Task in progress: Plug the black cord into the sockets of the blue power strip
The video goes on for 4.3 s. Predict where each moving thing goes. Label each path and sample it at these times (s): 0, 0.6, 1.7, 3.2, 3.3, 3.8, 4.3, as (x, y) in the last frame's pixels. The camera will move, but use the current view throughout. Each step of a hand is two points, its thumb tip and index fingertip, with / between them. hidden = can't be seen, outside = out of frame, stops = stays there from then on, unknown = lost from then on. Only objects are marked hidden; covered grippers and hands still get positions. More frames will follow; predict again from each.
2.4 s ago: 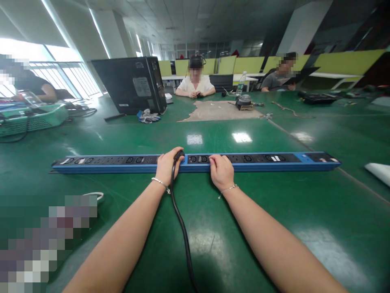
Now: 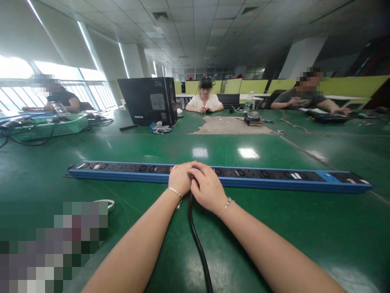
black power cord with plug: (194, 231) (193, 232) (249, 233) (311, 249) (312, 251) (317, 252) (308, 258)
left hand: (194, 173)/(196, 165) (181, 165)/(185, 156) (194, 167)/(194, 168) stops
right hand: (192, 182)/(185, 176) (194, 175)/(188, 170) (233, 168)/(229, 162) (283, 167)/(277, 162) (284, 169)/(277, 163) (284, 170)/(277, 165) (280, 175)/(274, 167)

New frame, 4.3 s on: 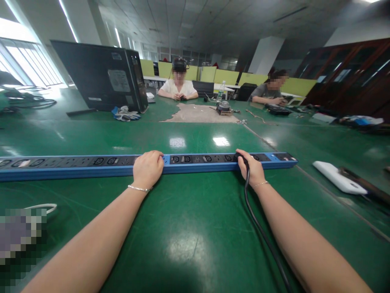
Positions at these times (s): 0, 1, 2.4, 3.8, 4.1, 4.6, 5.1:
black power cord with plug: (254, 220) (290, 218) (301, 219) (307, 219) (294, 222) (290, 224) (289, 223)
right hand: (239, 158)/(236, 151) (269, 152)/(268, 148) (292, 147)/(296, 141) (292, 150)/(286, 145) (271, 151)/(268, 148) (270, 153)/(268, 149) (269, 155)/(266, 150)

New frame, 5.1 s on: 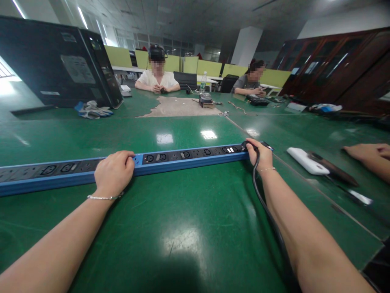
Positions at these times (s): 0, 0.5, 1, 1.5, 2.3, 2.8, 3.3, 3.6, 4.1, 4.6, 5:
black power cord with plug: (266, 209) (267, 211) (251, 212) (237, 215) (221, 216) (193, 222) (192, 223) (189, 227) (192, 220) (165, 226) (151, 231)
left hand: (130, 158)/(135, 157) (130, 157)/(134, 157) (130, 158)/(135, 157) (130, 158)/(135, 157) (131, 158)/(136, 158) (131, 158)/(136, 158) (132, 158)/(137, 157) (131, 158)/(137, 157) (121, 158)/(125, 153) (122, 157)/(126, 155) (126, 154)/(126, 156)
right hand: (247, 146)/(245, 141) (247, 145)/(244, 142) (223, 144)/(219, 141) (218, 150)/(215, 145) (194, 147)/(190, 144) (173, 150)/(170, 144) (171, 152)/(168, 147) (173, 156)/(170, 148) (176, 141)/(174, 134) (131, 151)/(131, 147) (127, 155)/(129, 153)

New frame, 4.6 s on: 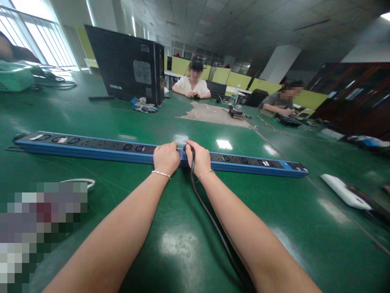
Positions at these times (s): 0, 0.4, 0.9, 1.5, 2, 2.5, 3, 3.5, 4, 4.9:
black power cord with plug: (208, 213) (193, 214) (189, 218) (191, 215) (155, 222) (153, 225) (156, 220) (180, 220) stops
left hand: (176, 149)/(177, 148) (180, 147)/(177, 148) (190, 157)/(192, 147) (178, 140)/(178, 131) (152, 147)/(153, 138) (155, 151)/(158, 144) (159, 141)/(159, 131) (187, 151)/(189, 143) (188, 153)/(189, 145) (181, 157)/(184, 143)
right hand: (188, 145)/(185, 142) (183, 148)/(181, 147) (193, 166)/(191, 150) (198, 166)/(194, 153) (197, 166)/(195, 153) (199, 166)/(196, 154) (204, 167)/(204, 152) (204, 166)/(204, 152) (204, 165)/(203, 152) (184, 150)/(188, 150)

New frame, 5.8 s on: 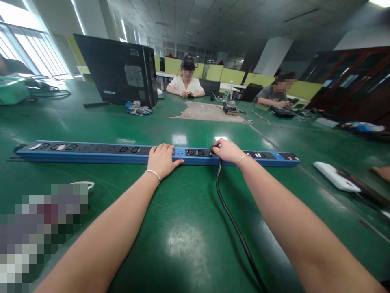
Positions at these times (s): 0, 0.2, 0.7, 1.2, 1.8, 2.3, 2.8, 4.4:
black power cord with plug: (230, 216) (233, 217) (233, 219) (230, 222) (246, 203) (288, 221) (288, 221) hidden
right hand: (214, 148)/(214, 148) (211, 148)/(212, 147) (210, 149)/(211, 149) (211, 150)/(213, 149) (227, 119)/(228, 122) (250, 148)/(255, 151) (247, 148)/(254, 149) unknown

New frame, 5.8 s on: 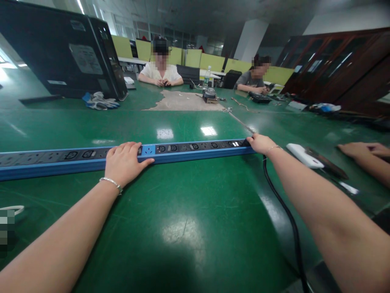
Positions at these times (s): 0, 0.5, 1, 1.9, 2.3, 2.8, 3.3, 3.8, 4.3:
black power cord with plug: (286, 210) (297, 208) (297, 209) (298, 211) (292, 212) (292, 212) (288, 210) (289, 209) (272, 207)
right hand: (248, 138)/(251, 142) (260, 134)/(262, 138) unknown

